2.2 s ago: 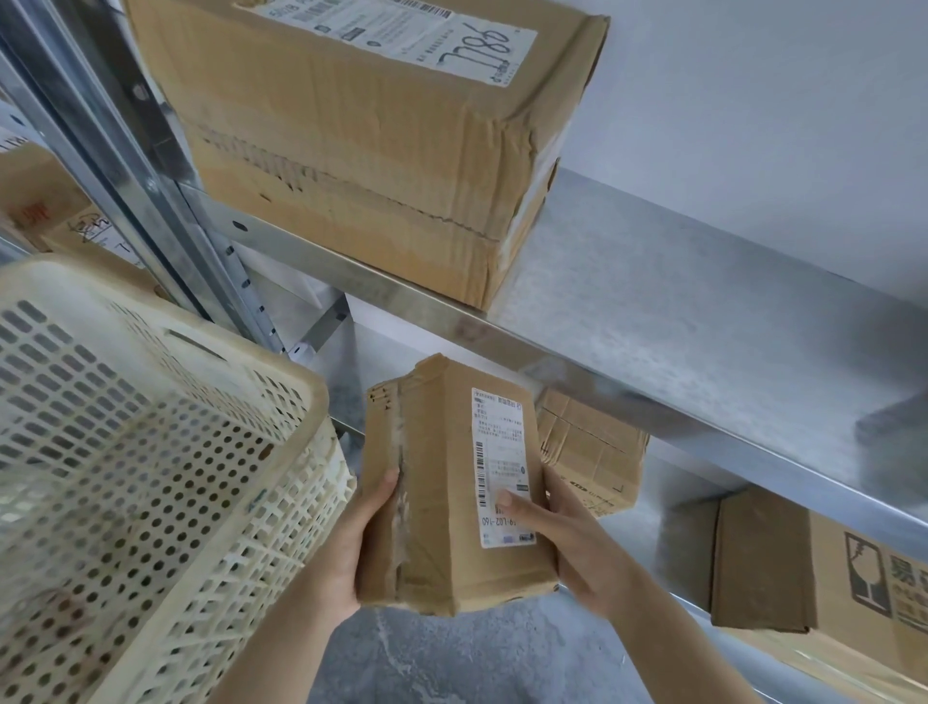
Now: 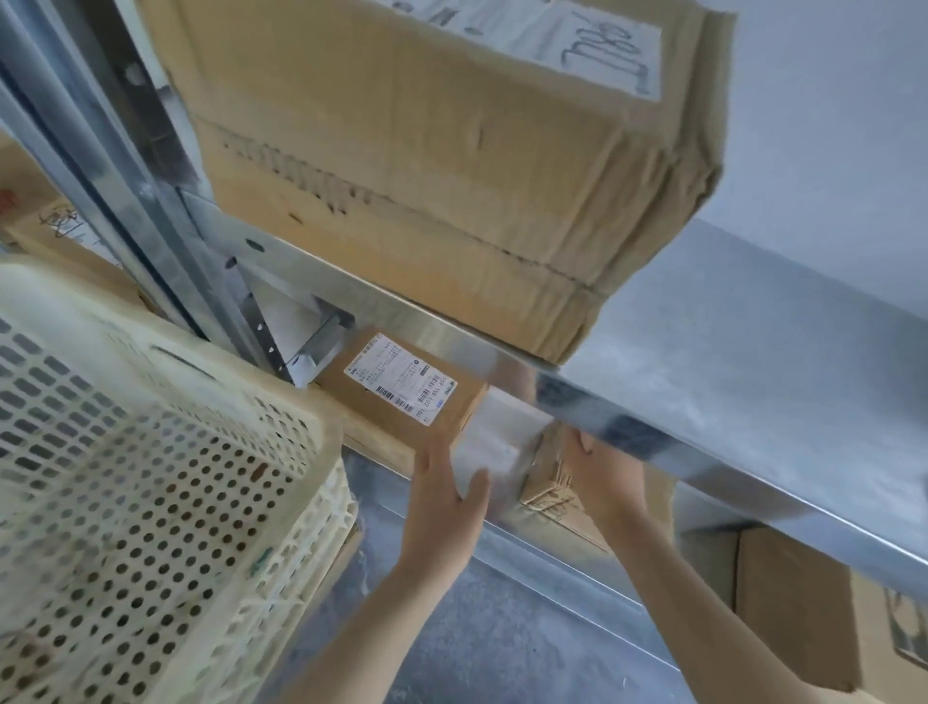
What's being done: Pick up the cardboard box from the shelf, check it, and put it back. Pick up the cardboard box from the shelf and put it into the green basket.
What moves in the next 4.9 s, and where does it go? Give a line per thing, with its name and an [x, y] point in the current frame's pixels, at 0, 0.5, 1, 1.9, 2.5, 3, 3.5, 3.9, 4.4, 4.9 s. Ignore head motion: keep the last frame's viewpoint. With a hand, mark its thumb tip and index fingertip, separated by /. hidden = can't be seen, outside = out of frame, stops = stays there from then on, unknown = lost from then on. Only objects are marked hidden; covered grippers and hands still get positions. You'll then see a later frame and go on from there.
small printed cardboard box marked 8589: hidden [618, 499] [612, 520] [611, 545] [595, 527] [616, 544] [611, 543] [611, 521] [591, 490] [631, 510]
large cardboard box with fragile print: [829, 617] [829, 617] [829, 617] [829, 617] [829, 617] [829, 617] [829, 617] [829, 617] [829, 617] outside
left hand: [476, 469]/[460, 420] [604, 494]/[581, 468] [578, 496]/[564, 509] [540, 481]/[570, 493] [601, 530]/[539, 463] [577, 520]/[539, 460] [618, 558]/[577, 495] [625, 520]/[575, 497] [586, 498]/[562, 477] [685, 553]/[655, 542]

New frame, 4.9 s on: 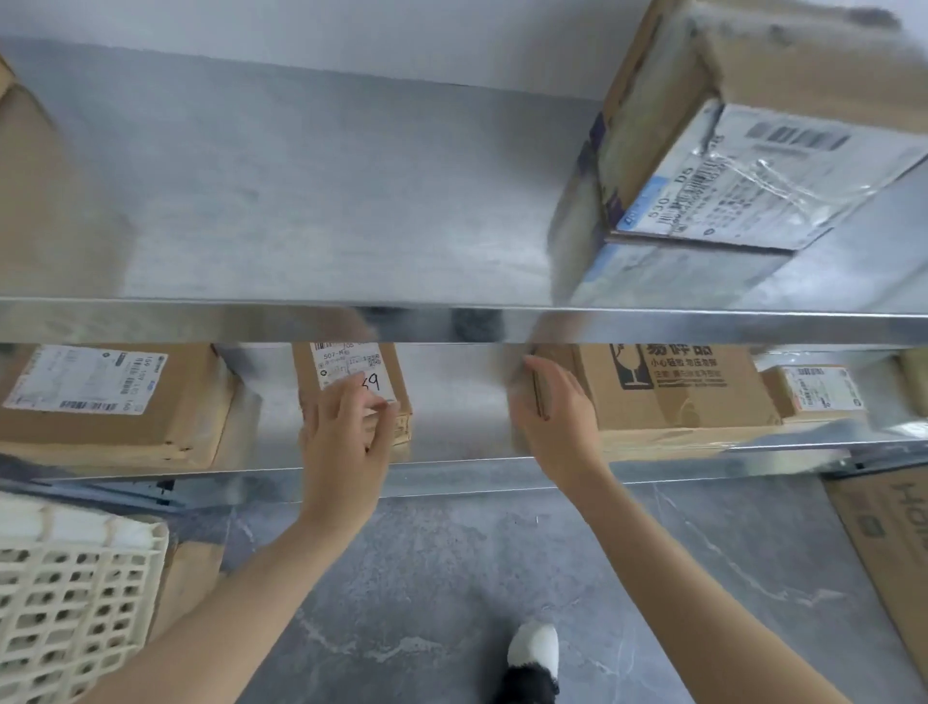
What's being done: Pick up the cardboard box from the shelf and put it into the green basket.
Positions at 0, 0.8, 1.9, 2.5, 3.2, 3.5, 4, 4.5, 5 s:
small printed cardboard box marked 8589: [352, 389] [405, 395] stops
large cardboard box with fragile print: [660, 395] [705, 401] [718, 450] [733, 437] [802, 433] [802, 445] [838, 433] [759, 451] [766, 446]
left hand: [395, 402]/[383, 406] [618, 383]/[585, 394] [595, 377]/[585, 414] [644, 392]/[596, 397] [627, 389]/[589, 430] [646, 399]/[645, 413] [804, 401]/[711, 400] [635, 416]/[710, 453] [618, 407]/[601, 404]
right hand: [516, 388]/[525, 355] [786, 388]/[731, 405] [810, 415]/[745, 422] [799, 405]/[736, 418] [894, 469]/[789, 422] [843, 464]/[776, 393] [854, 412]/[785, 363] [795, 439]/[770, 426] [811, 448]/[775, 437]

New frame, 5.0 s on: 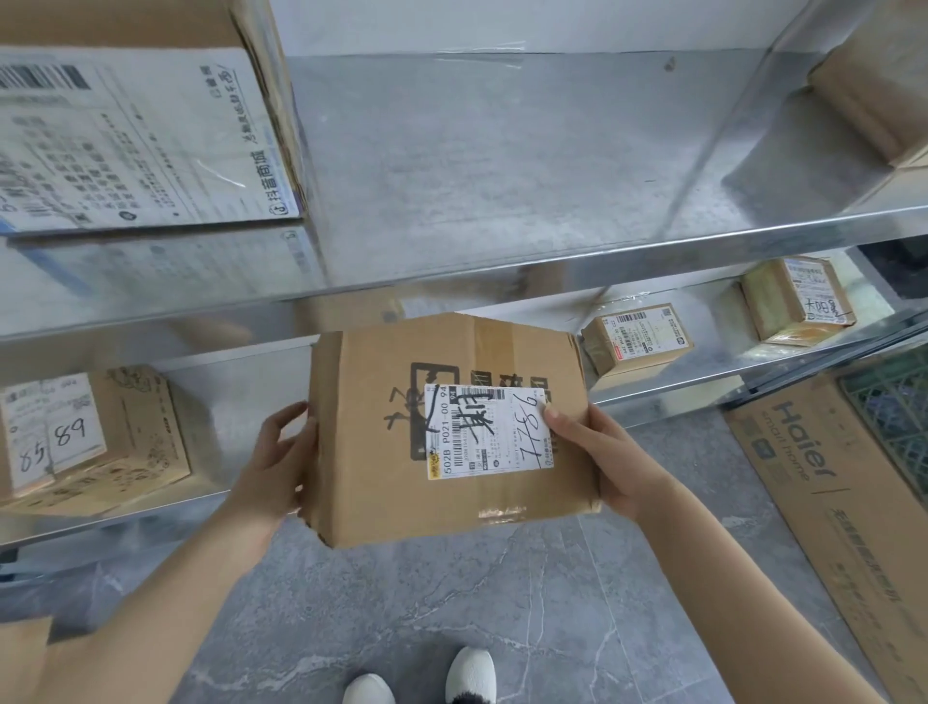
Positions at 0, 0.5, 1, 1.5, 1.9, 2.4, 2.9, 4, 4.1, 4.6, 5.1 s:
large cardboard box with fragile print: [452, 431] [455, 420] [477, 431] [634, 473] [861, 516] outside outside outside outside outside outside
left hand: [319, 412]/[325, 407] [301, 380]/[368, 398] [320, 376]/[352, 378] [559, 375]/[535, 385] [894, 394]/[807, 416] outside outside outside outside outside outside
right hand: [542, 415]/[536, 404] [536, 397]/[544, 390] [564, 406]/[575, 401] [785, 473]/[777, 462] outside outside outside outside outside outside outside

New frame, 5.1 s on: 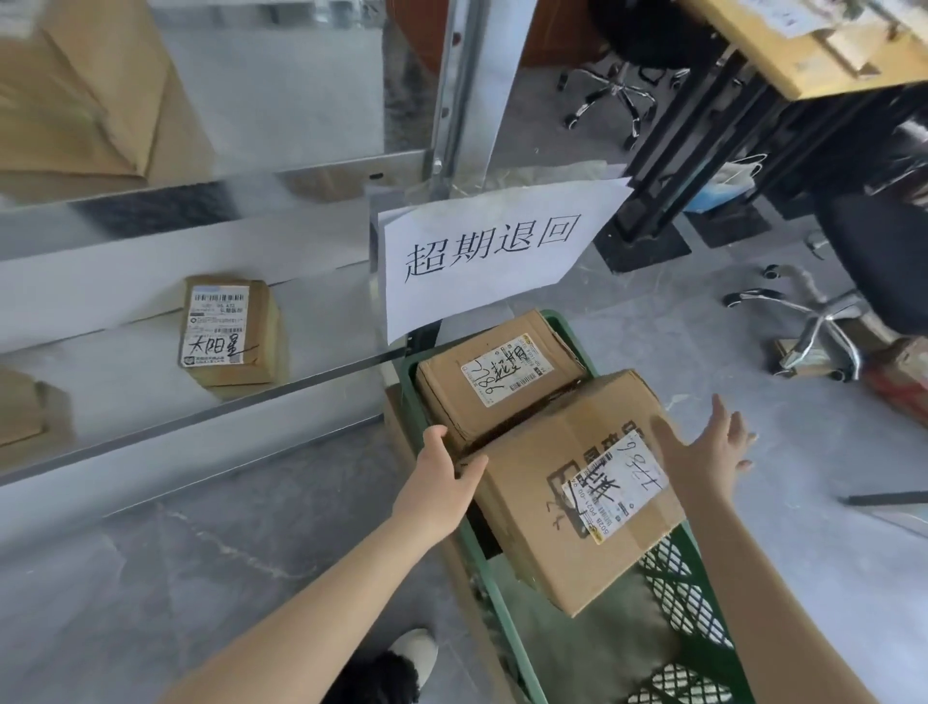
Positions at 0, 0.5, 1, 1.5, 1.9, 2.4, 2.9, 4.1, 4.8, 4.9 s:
large cardboard box with fragile print: [583, 489] [587, 485] [584, 479] [567, 472] stops
small slim box with red-cornered label: [14, 406] [14, 406] [14, 406] [14, 406] [14, 406] [14, 406] outside outside outside outside
left hand: [482, 453]/[444, 421] [382, 465]/[369, 438] [515, 473]/[468, 429] [360, 430]/[315, 397] outside outside outside outside outside outside
right hand: [654, 420]/[710, 397] [543, 412]/[581, 395] [548, 408]/[611, 398] [497, 394]/[558, 350] [160, 418]/[214, 362] outside outside/[16, 407] outside outside outside

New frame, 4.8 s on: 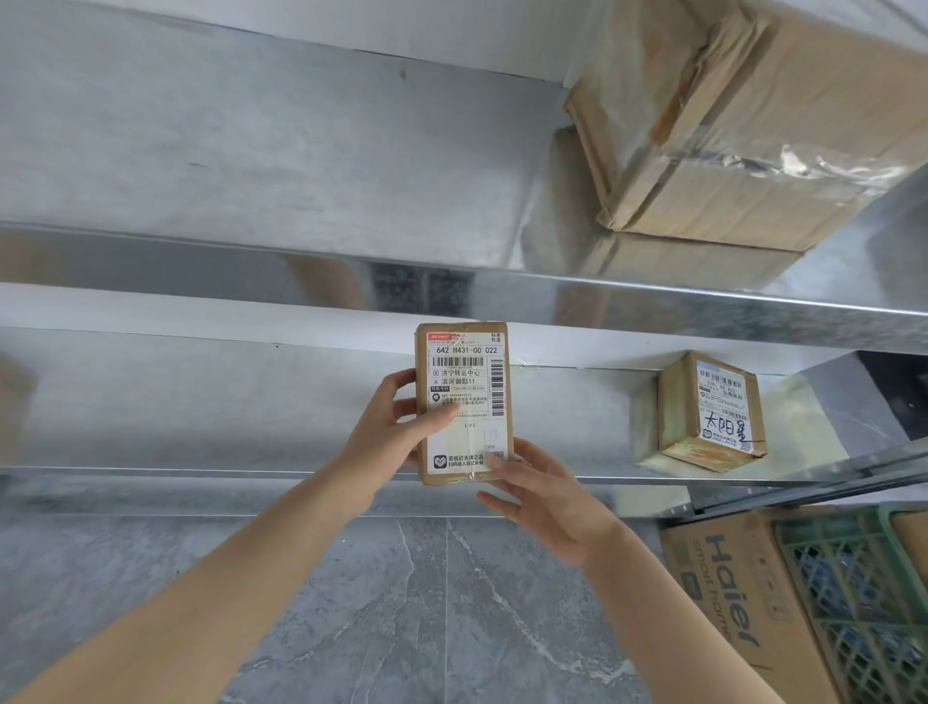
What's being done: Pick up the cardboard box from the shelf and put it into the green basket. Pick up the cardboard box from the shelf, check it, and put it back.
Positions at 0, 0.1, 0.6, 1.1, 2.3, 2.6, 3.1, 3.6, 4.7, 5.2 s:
small slim box with red-cornered label: [464, 402] [463, 403] [511, 423] [880, 583] outside outside outside hidden hidden hidden
left hand: [457, 404]/[433, 370] [457, 405]/[434, 372] [502, 430]/[468, 393] [866, 600]/[830, 545] outside outside outside outside [757, 447]/[719, 421] [739, 437]/[711, 427]
right hand: [485, 469]/[475, 442] [482, 472]/[472, 446] [531, 497]/[518, 468] outside/[828, 644] outside outside outside outside [791, 454]/[794, 441] [757, 430]/[737, 437]

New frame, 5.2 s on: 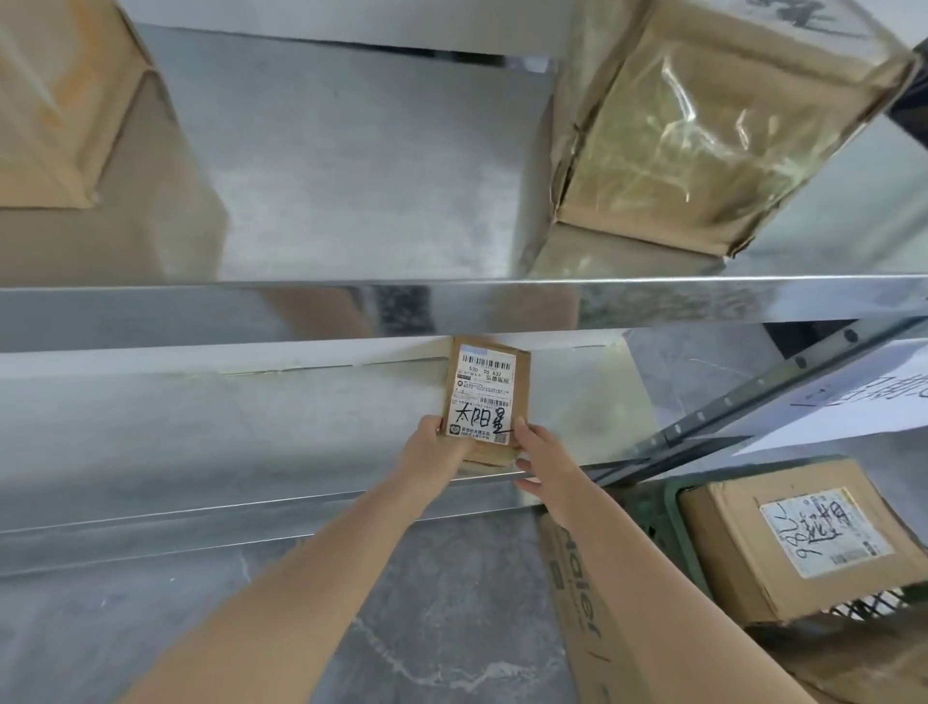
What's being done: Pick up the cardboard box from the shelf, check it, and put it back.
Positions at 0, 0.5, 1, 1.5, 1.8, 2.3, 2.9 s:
left hand: [473, 432]/[457, 422] [460, 443]/[445, 427] [505, 440]/[440, 380] [493, 429]/[446, 390] [488, 427]/[446, 388] [455, 404]/[439, 373] [488, 459]/[443, 405]
right hand: [514, 419]/[507, 427] [518, 477]/[514, 436] [489, 469]/[537, 413] [509, 455]/[514, 416] [519, 469]/[520, 415] [498, 462]/[527, 368] [533, 442]/[555, 377]

